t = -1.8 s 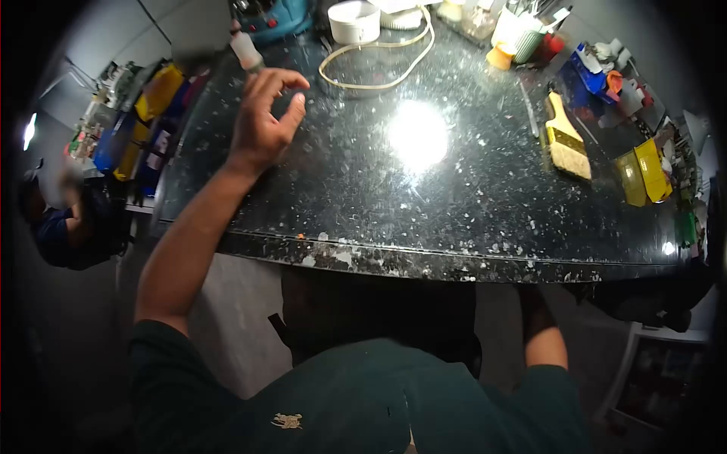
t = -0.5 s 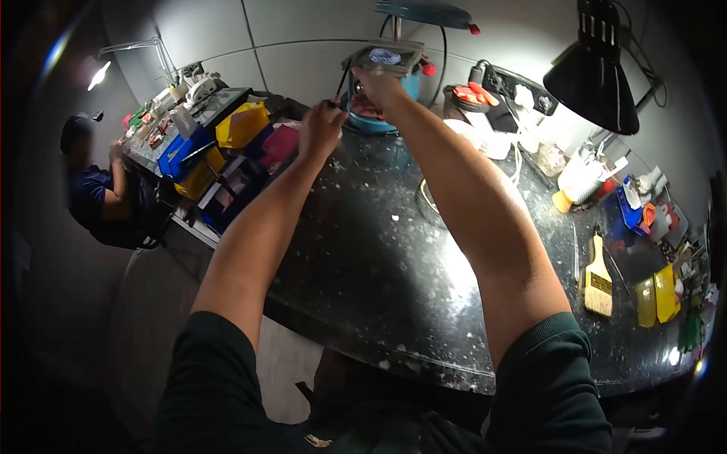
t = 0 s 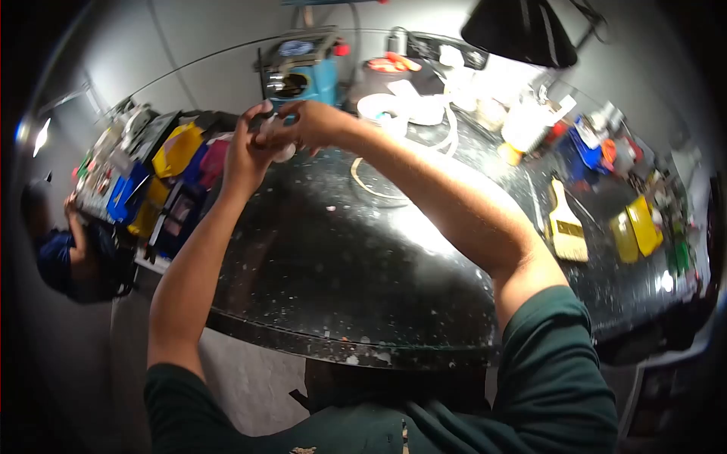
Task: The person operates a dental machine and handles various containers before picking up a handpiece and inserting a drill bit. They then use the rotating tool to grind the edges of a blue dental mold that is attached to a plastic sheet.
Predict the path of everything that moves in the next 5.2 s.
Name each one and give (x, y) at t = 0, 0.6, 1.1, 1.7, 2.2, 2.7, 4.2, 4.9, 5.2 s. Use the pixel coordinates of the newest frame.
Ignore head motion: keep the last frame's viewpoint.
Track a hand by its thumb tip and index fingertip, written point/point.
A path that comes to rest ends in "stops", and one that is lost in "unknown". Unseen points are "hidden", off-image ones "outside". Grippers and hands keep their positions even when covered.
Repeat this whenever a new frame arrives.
small plastic squeeze bottle: (278, 138) (480, 129) (474, 124) stops
blue dental mold on clear plastic sheet: (295, 48) (295, 48) (295, 48) (295, 48) hidden hidden (244, 213) stops
white charging cable: (381, 191) (381, 191) (381, 191) (381, 191) (381, 191) (381, 191) (406, 190) (454, 56) (419, 38)
left hand: (290, 143)/(267, 112) (277, 123)/(252, 117) (316, 98)/(275, 89) (312, 95)/(281, 77) (312, 97)/(254, 83) (313, 60)/(296, 34) (249, 237)/(261, 219) (265, 253)/(262, 220) (263, 250)/(259, 219)
right hand: (266, 133)/(288, 126) (477, 125)/(486, 128) (345, 116)/(369, 130) (271, 66)/(269, 87) (263, 35)/(259, 46) (258, 25)/(254, 37) (441, 174)/(443, 165) (460, 69)/(463, 67) (439, 51)/(442, 53)

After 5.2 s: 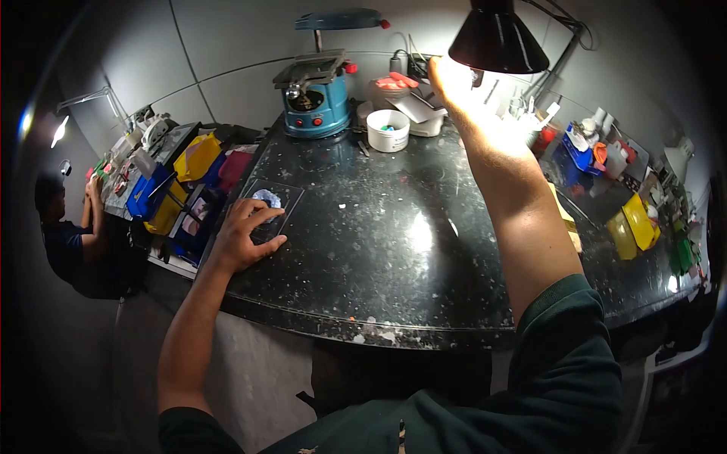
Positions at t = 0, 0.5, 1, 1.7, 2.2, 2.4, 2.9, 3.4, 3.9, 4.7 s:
white charging cable: (418, 59) (410, 67) (412, 62) (412, 62) (412, 62) (412, 62) (412, 62) (409, 58) (406, 36) (300, 54)
dark smartphone: (426, 99) hidden hidden (428, 87) (429, 99) (434, 114) (445, 105) (471, 87) (430, 47) (302, 60)
white paper slip: (412, 109) (412, 109) (412, 109) (427, 93) (434, 113) (438, 129) (444, 122) (471, 101) (440, 58) hidden
left hand: (281, 240)/(279, 212) (276, 236)/(277, 212) (276, 234)/(276, 211) (272, 232)/(275, 211) (272, 232)/(275, 211) (273, 234)/(276, 211) (383, 80)/(367, 62) (368, 46)/(371, 54) (373, 38)/(380, 40) (288, 53)/(263, 61)
right hand: (436, 70)/(438, 72) (423, 103)/(420, 87) (431, 127)/(417, 96) (443, 93)/(444, 92) (457, 107)/(463, 107) (472, 123)/(466, 115) (483, 136)/(488, 122) (497, 122)/(495, 113) (468, 64)/(466, 62) (326, 59)/(324, 53)

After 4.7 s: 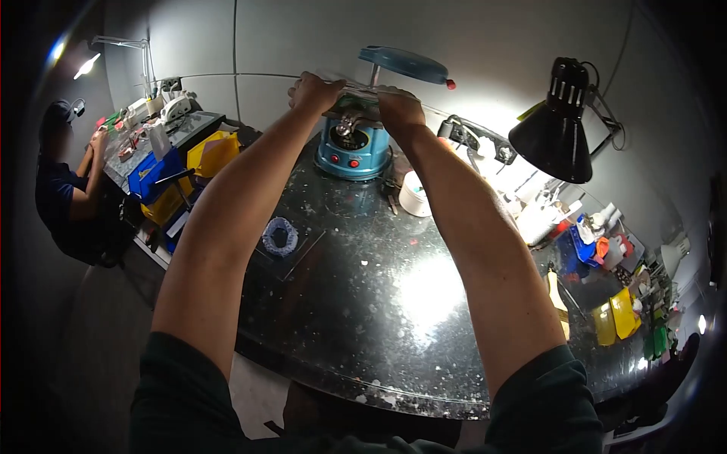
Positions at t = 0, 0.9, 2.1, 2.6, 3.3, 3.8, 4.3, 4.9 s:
white charging cable: (358, 86) (369, 75) (386, 78) (386, 78) (386, 78) (382, 75) (379, 73) hidden
white paper slip: hidden (367, 109) (374, 111) (384, 118) (384, 118) (385, 113) (385, 107) hidden
left hand: (346, 81)/(315, 79) (357, 95)/(338, 91) (328, 92)/(309, 94) (255, 129)/(252, 126) (321, 117)/(312, 115) (373, 119)/(373, 109) (358, 113)/(369, 106) (364, 123)/(366, 106)
right hand: (383, 102)/(382, 94) (384, 116)/(366, 104) (400, 153)/(388, 117) (448, 286)/(443, 260) (435, 378)/(405, 353) (353, 105)/(370, 100) (364, 102)/(376, 99) (368, 96)/(379, 89)

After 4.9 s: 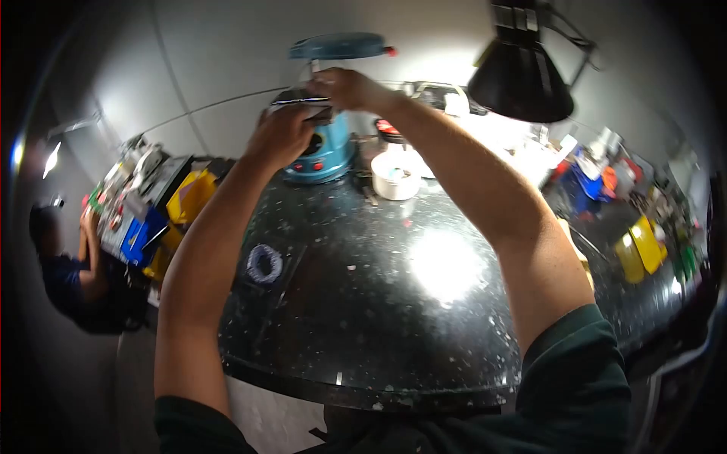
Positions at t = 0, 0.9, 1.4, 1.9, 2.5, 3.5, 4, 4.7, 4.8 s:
blue dental mold on clear plastic sheet: (265, 264) (265, 264) (265, 264) (343, 230) (369, 240) stops
yellow paintbrush: hidden (581, 277) (581, 277) (569, 262) (581, 265) (584, 264) (462, 242) (211, 185) (226, 196)
thin metal dental tool: hidden hidden hidden hidden (569, 226) hidden hidden (495, 244) (522, 232)
right hand: (303, 96)/(316, 83) (534, 332)/(524, 321) (522, 266)/(517, 249) (565, 243)/(582, 236) (575, 233)/(578, 229) (574, 247)/(581, 243) (479, 196)/(484, 167) (491, 251)/(484, 249) (532, 236)/(525, 238)

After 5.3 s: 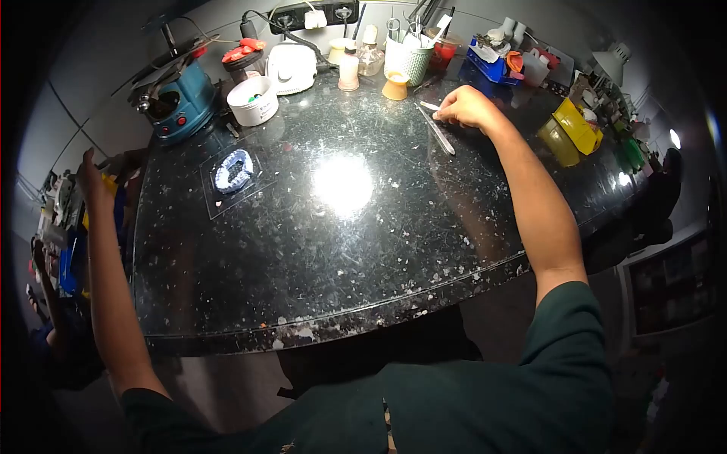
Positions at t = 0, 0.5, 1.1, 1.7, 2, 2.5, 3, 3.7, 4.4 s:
blue dental mold on clear plastic sheet: (233, 171) (233, 171) (233, 171) (233, 171) (233, 171) (233, 171) (233, 170) (262, 169) (259, 169)
flat silver scalpel: (437, 133) (437, 133) (434, 132) (443, 114) (439, 29) (405, 26) hidden hidden hidden
thin metal dental tool: (432, 107) (432, 83) (441, 107) (444, 107) (445, 23) (415, 21) hidden hidden hidden
pale ribbed cup of tools: (408, 61) (408, 61) (408, 61) (408, 61) (408, 61) (408, 61) (401, 57) (390, 42) (390, 42)
small orange cup: (395, 85) (395, 85) (395, 85) (395, 85) (395, 85) (395, 85) (395, 85) (393, 85) (326, 176)
left hand: (90, 147)/(92, 153) (214, 151)/(199, 130) (214, 161)/(204, 142) unknown
right hand: (433, 116)/(445, 121) (428, 94)/(429, 83) (431, 117)/(446, 118) (452, 122)/(464, 118) (450, 37)/(455, 42) (428, 22)/(407, 15) (411, 58)/(415, 42) (381, 99)/(386, 74) (362, 85)/(373, 75)

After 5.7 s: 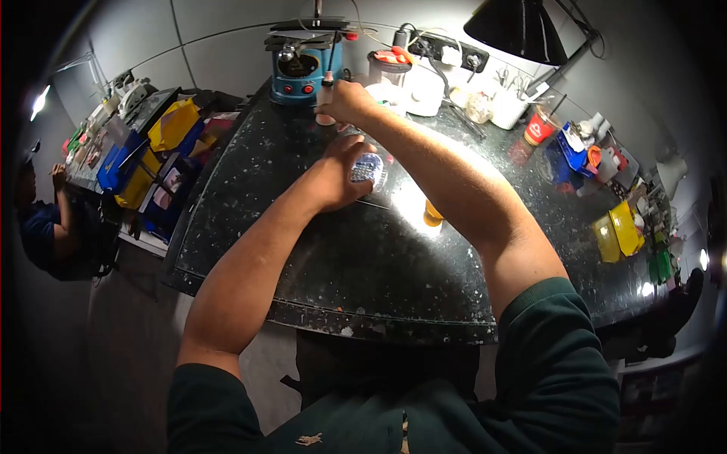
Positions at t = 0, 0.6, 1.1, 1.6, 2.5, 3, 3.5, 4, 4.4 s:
white micromotor unit with handpiece: (424, 92) (424, 92) (424, 92) (424, 92) (424, 92) (426, 94) (446, 120) (486, 146) (495, 142)
left hand: (368, 184)/(367, 148) (365, 177)/(362, 145) (367, 177)/(367, 145) (360, 177)/(362, 146) (356, 174)/(356, 144) (356, 175)/(356, 143) (358, 176)/(360, 143) stops
right hand: (316, 114)/(331, 106) (477, 103)/(492, 98) (468, 105)/(495, 104) (461, 108)/(485, 97) (392, 93)/(420, 71) (404, 107)/(429, 70) (434, 141)/(449, 95) (477, 170)/(488, 118) (478, 154)/(496, 115)

